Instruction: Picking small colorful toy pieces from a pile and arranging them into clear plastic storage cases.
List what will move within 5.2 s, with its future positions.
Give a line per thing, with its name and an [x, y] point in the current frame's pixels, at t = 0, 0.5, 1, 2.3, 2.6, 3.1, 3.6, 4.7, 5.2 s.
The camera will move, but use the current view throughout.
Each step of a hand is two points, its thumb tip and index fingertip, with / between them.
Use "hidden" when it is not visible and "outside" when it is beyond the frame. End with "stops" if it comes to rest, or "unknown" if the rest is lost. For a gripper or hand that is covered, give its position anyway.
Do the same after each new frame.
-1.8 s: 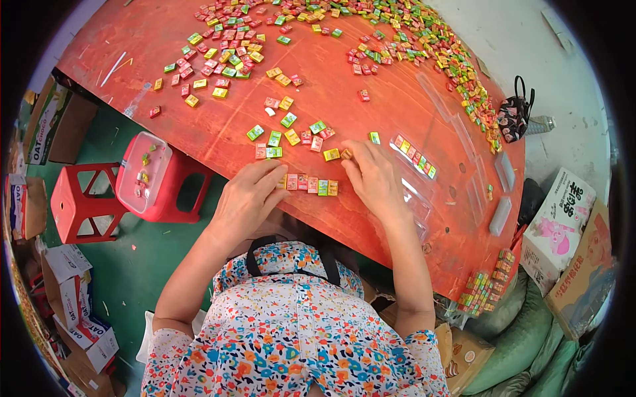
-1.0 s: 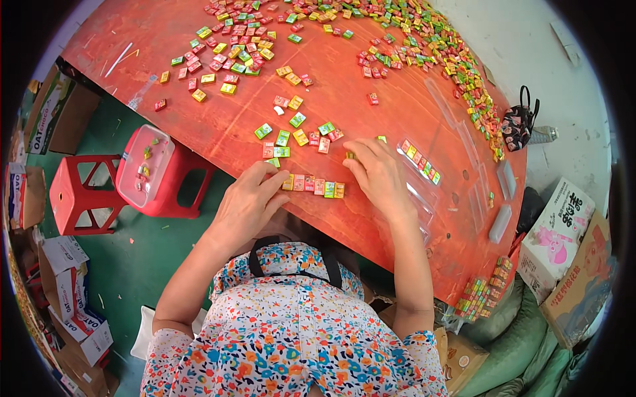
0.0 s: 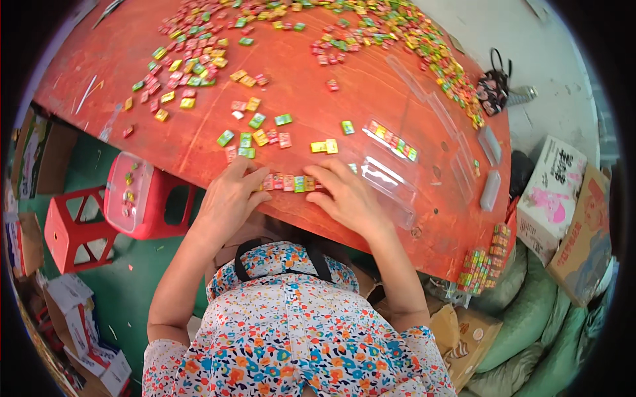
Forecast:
row of colorful toy pieces: [288, 183] [369, 172] [389, 164] stops
left hand: [266, 196]/[265, 172] [346, 169]/[349, 155] [366, 171]/[376, 145] [244, 177]/[241, 163] [230, 159]/[225, 146] [226, 143]/[224, 128] [219, 150]/[224, 132] [246, 160]/[245, 141] [263, 157]/[262, 135]
right hand: [313, 194]/[309, 169] [376, 186]/[383, 169] [400, 180]/[409, 164] [285, 150]/[285, 131] [288, 147]/[287, 127] [278, 147]/[277, 129] [250, 181]/[247, 167] [295, 149]/[292, 127] [288, 150]/[284, 132]

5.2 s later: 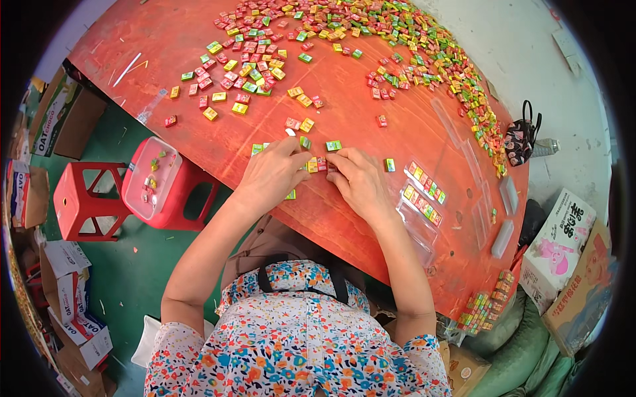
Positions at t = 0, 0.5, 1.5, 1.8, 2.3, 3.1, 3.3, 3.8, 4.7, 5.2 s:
row of colorful toy pieces: [317, 165] [317, 169] [289, 165] [308, 167] [308, 167] [329, 185] [395, 214] [409, 221] [425, 229] [425, 229]
left hand: [305, 177]/[307, 155] [275, 174]/[274, 155] [256, 172]/[260, 157] [289, 199]/[286, 190] [275, 176]/[263, 157] [321, 189]/[318, 174] [388, 211]/[383, 200] [394, 227]/[407, 201] [303, 163]/[303, 135] [274, 154]/[271, 137]
right hand: [330, 175]/[329, 156] [339, 160]/[341, 142] [286, 174]/[287, 154] [330, 167]/[331, 148] [353, 176]/[355, 159] [348, 198]/[352, 179] [404, 228]/[412, 213] [417, 238]/[430, 222] [377, 203]/[384, 180] [347, 179]/[344, 160]

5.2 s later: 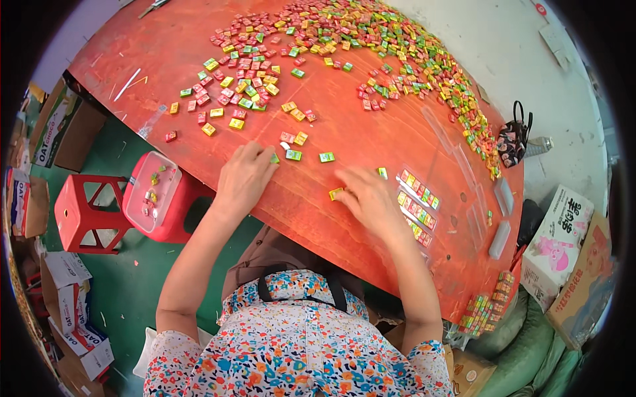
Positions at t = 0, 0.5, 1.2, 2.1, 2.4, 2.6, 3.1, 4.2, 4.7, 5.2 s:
yellow toy piece: [365, 189] [365, 189] [353, 192] hidden hidden hidden hidden [333, 196] stops
green toy piece: [383, 173] [383, 173] [383, 173] [383, 173] [383, 173] [383, 173] [383, 173] [383, 173] [376, 181] [369, 189]
left hand: [273, 166]/[270, 150] [296, 209]/[294, 195] [307, 203]/[307, 185] [349, 186]/[345, 179] [292, 179]/[289, 175] [282, 188]/[281, 178] [265, 185]/[266, 175] [299, 201]/[301, 183] [301, 196]/[303, 173] [309, 171]/[309, 164]
right hand: [344, 188]/[341, 170] [321, 130]/[318, 119] [359, 201]/[354, 184] [358, 187]/[357, 172] [345, 186]/[344, 174] [338, 184]/[337, 170] [305, 186]/[299, 176] [344, 204]/[345, 181] [365, 190]/[368, 170] [366, 196]/[367, 180]

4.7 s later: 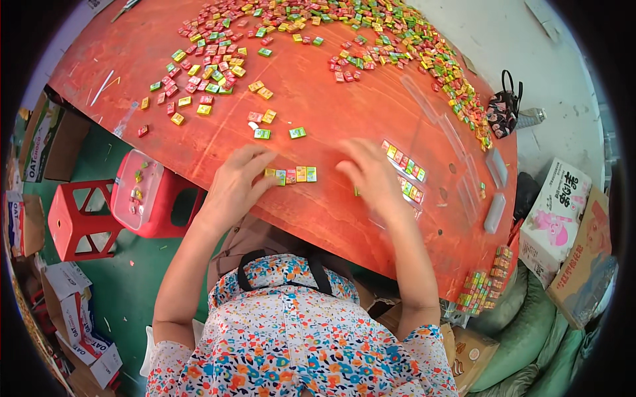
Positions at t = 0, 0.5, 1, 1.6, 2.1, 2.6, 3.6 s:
green toy piece: [352, 155] [344, 164] [322, 173] [322, 173] hidden hidden hidden
left hand: [272, 178]/[272, 154] [278, 151]/[278, 144] [266, 187]/[259, 171] [271, 192]/[263, 163] [267, 193]/[263, 166] [266, 193]/[262, 171] [253, 178]/[248, 150]
right hand: [340, 165]/[342, 144] [342, 172]/[341, 155] [320, 183]/[318, 161] [320, 186]/[318, 161] [299, 142]/[299, 125] [232, 85]/[239, 78] [325, 183]/[326, 155]

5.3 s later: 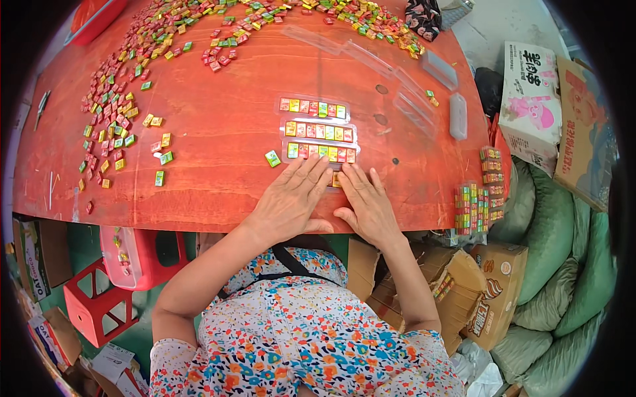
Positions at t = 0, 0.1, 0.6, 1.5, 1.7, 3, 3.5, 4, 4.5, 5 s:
row of colorful toy pieces: [336, 180] [335, 180] [331, 171] [324, 154] [323, 151] hidden hidden hidden hidden hidden
clear plastic case with toy pieces: [313, 108] [313, 108] [313, 108] [313, 108] [313, 108] [312, 106] [389, 173] [450, 208] [458, 207] [458, 207]
clear plastic case: [336, 182] [336, 182] [331, 173] [323, 156] [323, 153] hidden hidden hidden hidden hidden
empty clear plastic case: [414, 115] [414, 115] [414, 115] [414, 115] [414, 115] [414, 115] [414, 115] [414, 115] [414, 115] [401, 131]
left hand: [327, 230]/[326, 168] [329, 232]/[327, 170] [335, 231]/[335, 169] [290, 147]/[280, 139] [287, 147]/[276, 134] [274, 101]/[266, 99] [356, 152]/[355, 132] [364, 224]/[369, 208] [323, 224]/[327, 209] [212, 215]/[202, 197]
right hand: [333, 213]/[341, 172] [330, 216]/[339, 174] [333, 213]/[342, 174] [359, 156]/[365, 143] [353, 158]/[362, 144] [332, 108]/[341, 107] [398, 186]/[394, 179] [452, 228]/[449, 224] [425, 171]/[427, 160] [396, 135]/[404, 118]

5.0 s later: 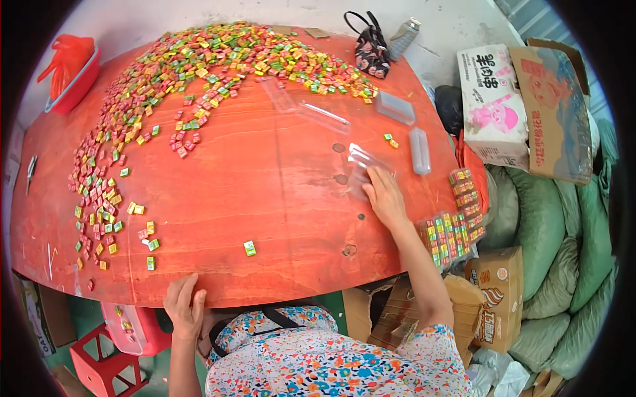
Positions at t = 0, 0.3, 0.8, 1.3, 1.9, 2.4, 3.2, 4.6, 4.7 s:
empty clear plastic case: [366, 184] [285, 201] [243, 208] stops
empty clear plastic case: [372, 163] [292, 178] [252, 185] stops
empty clear plastic case: [277, 95] [277, 95] [281, 88] [238, 151] stops
left hand: [204, 290]/[192, 275] [214, 286]/[200, 270] [224, 286]/[208, 269] [223, 278]/[210, 265] [120, 239]/[85, 238] [125, 222]/[108, 207] [165, 281]/[146, 265] [197, 276]/[189, 264] [208, 278]/[199, 265]
right hand: [363, 186]/[368, 168] [277, 201]/[280, 178] [280, 105]/[282, 92] [256, 147]/[245, 138] [215, 92]/[223, 80] [135, 208]/[131, 185] [209, 252]/[200, 238] [247, 260]/[235, 246] [230, 266]/[216, 253]

